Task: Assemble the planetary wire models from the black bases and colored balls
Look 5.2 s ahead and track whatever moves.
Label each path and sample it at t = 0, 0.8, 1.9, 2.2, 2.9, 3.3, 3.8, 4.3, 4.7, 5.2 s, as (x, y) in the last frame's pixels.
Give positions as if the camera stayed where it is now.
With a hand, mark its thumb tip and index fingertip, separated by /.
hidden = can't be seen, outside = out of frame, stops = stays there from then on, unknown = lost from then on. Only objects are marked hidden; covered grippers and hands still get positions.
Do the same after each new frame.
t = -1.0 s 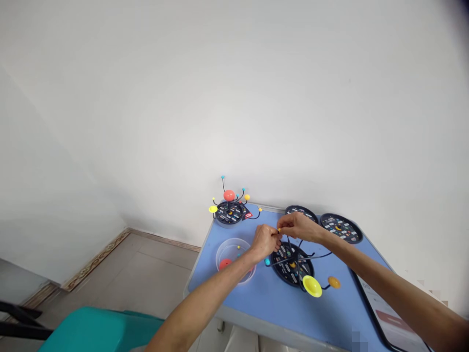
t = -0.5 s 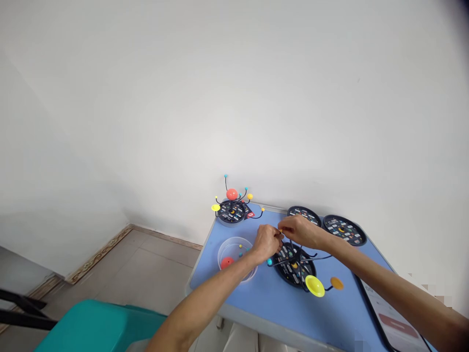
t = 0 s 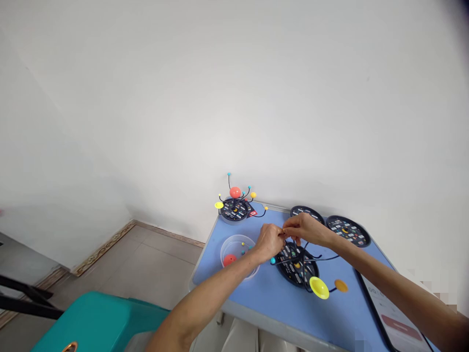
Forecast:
small teal ball: hidden (243, 252) hidden hidden (300, 230) (316, 213) (310, 220) (303, 222) (295, 223) (293, 224)
left hand: (286, 235)/(290, 241) (286, 236)/(291, 246) (247, 239)/(252, 245) (239, 251)/(247, 256) (305, 230)/(295, 216) (287, 218)/(283, 218) (303, 233)/(298, 232) (301, 232)/(298, 233) (297, 230)/(296, 232) (302, 230)/(297, 234)

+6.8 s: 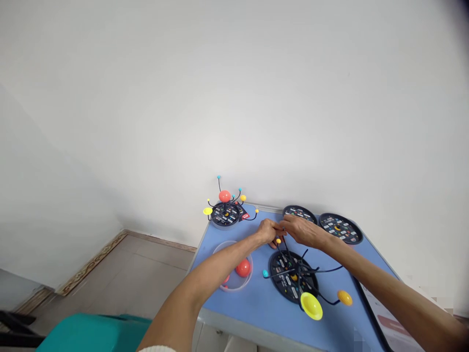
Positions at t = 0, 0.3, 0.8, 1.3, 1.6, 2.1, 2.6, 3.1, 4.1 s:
medium turquoise ball: (244, 254) (244, 254) (244, 254) (244, 254) (258, 266) (295, 299) outside (454, 327) (350, 256)
left hand: (290, 232)/(290, 235) (288, 232)/(290, 234) (289, 232)/(289, 237) (266, 235)/(273, 233) (242, 253)/(241, 261) (242, 248)/(240, 255) outside (408, 320)/(361, 279) (348, 260)/(353, 265)

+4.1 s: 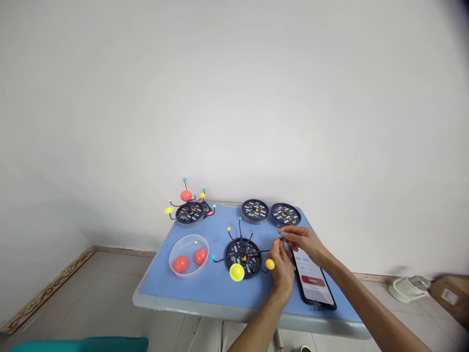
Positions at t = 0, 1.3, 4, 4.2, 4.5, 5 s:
tiny yellow ball: (196, 242) (196, 242) hidden hidden (245, 207) (253, 222)
right hand: (281, 233)/(279, 235) (293, 243)/(288, 252) (192, 229)/(191, 234) (213, 207)/(213, 209) (249, 211)/(248, 211) (252, 222)/(253, 223)

